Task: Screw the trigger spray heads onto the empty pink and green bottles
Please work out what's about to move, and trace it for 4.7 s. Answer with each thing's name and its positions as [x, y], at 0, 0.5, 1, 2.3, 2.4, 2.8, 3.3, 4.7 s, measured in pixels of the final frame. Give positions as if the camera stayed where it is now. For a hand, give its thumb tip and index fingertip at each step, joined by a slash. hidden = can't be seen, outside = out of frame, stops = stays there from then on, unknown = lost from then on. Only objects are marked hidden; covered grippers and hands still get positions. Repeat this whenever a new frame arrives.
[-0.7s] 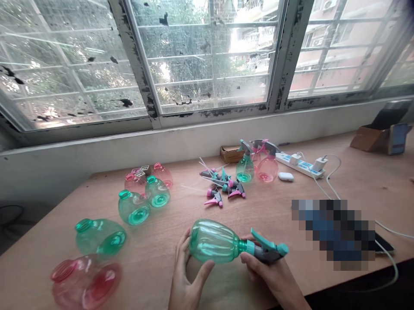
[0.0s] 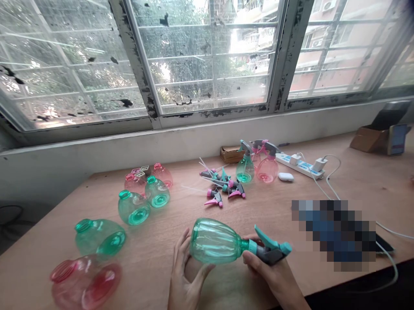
teal and grey trigger spray head: [269, 249] [268, 251] [265, 254] [265, 252] [265, 250] [263, 250] [261, 258] [264, 255]
right hand: [244, 250]/[243, 242] [242, 253]/[242, 243] [239, 256]/[240, 244] [240, 255]/[238, 243] [241, 253]/[239, 242] [240, 252]/[241, 243] [237, 259]/[240, 249] [239, 256]/[240, 246]

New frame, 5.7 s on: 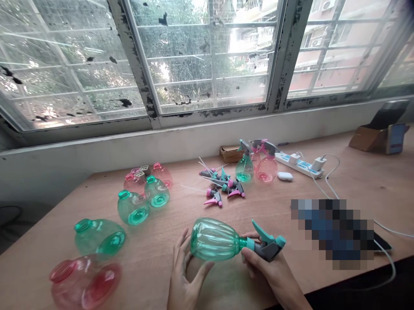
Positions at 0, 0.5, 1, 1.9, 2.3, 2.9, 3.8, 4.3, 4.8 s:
green plastic bottle: [215, 239] [215, 240] [211, 244] [211, 244] [214, 240] [214, 240] [208, 244] [208, 246] [208, 249]
teal and grey trigger spray head: [266, 245] [264, 244] [263, 253] [261, 253] [264, 246] [265, 247] [257, 261] stops
right hand: [243, 248]/[241, 240] [242, 247]/[241, 240] [238, 257]/[239, 245] [237, 257]/[240, 250] [241, 250]/[241, 243] [240, 252]/[240, 243] [233, 263]/[235, 254] stops

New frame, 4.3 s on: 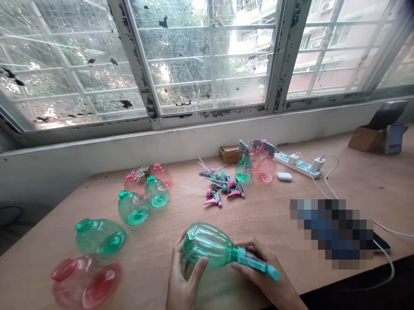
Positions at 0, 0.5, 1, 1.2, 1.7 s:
green plastic bottle: [208, 245] [208, 248] [206, 248] [209, 243] [203, 254]
teal and grey trigger spray head: [256, 262] [256, 260] [255, 263] [256, 257] [255, 273]
left hand: [202, 253]/[188, 233] [201, 253]/[191, 239] [200, 252]/[190, 240] [201, 252]/[188, 235] [191, 249]/[191, 242]
right hand: [233, 264]/[234, 251] [233, 265]/[234, 253] [234, 266]/[232, 252] [233, 265]/[232, 250] [229, 275]/[227, 256]

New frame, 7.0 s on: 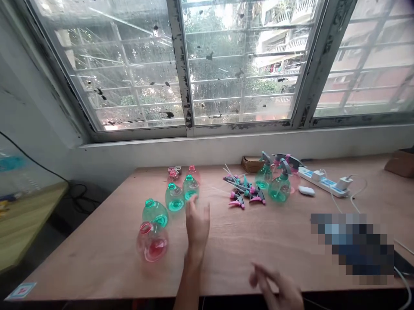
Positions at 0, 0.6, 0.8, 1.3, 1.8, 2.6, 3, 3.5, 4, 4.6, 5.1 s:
green plastic bottle: [191, 187] [201, 183] [206, 184] [207, 181] [208, 182] [230, 180] stops
left hand: [206, 201]/[198, 194] [210, 184]/[195, 173] [214, 187]/[196, 176] [209, 189]/[201, 176] [206, 192]/[202, 175] [223, 187]/[223, 171] [226, 188]/[223, 172] [230, 189]/[225, 178] stops
right hand: [256, 275]/[246, 264] [245, 196]/[243, 192] [248, 195]/[249, 188] [244, 190]/[242, 185] [247, 189]/[245, 182] [248, 184]/[246, 187] [247, 186]/[248, 188] [247, 188]/[249, 188] [244, 191]/[247, 189] stops

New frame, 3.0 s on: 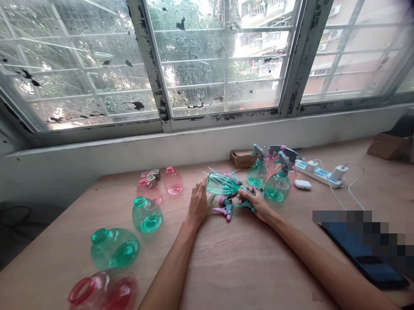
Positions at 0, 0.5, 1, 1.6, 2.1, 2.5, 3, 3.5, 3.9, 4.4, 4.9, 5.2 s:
left hand: [215, 194]/[209, 175] [220, 196]/[213, 181] [219, 193]/[210, 184] [219, 194]/[215, 186] [219, 193]/[213, 184] [224, 198]/[214, 183] [224, 199]/[213, 183] [223, 198]/[212, 182] [220, 195]/[212, 182] [223, 198]/[212, 182] [223, 198]/[211, 182] [219, 195]/[211, 183]
right hand: [240, 190]/[241, 192] [240, 193]/[242, 191] [237, 198]/[240, 193] [238, 198]/[241, 195] [238, 200]/[241, 193] [241, 195]/[243, 191] [242, 195]/[244, 192] [241, 194]/[244, 193] [242, 194]/[244, 195] [242, 194]/[244, 194] [241, 194]/[242, 193] [238, 199]/[240, 193]

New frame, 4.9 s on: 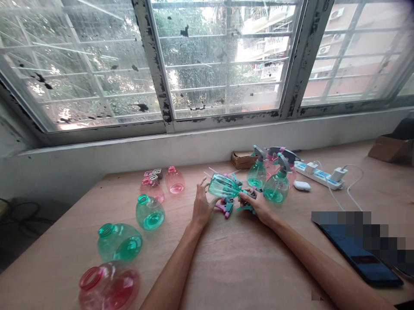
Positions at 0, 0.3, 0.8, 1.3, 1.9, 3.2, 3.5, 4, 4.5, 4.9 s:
right hand: [240, 193]/[242, 193] [237, 198]/[240, 192] [237, 197]/[240, 191] [236, 198]/[240, 193] [240, 194]/[242, 192] [238, 197]/[241, 192] [240, 193]/[241, 194] [237, 198]/[239, 192] [235, 201]/[238, 193] [237, 198]/[241, 192]

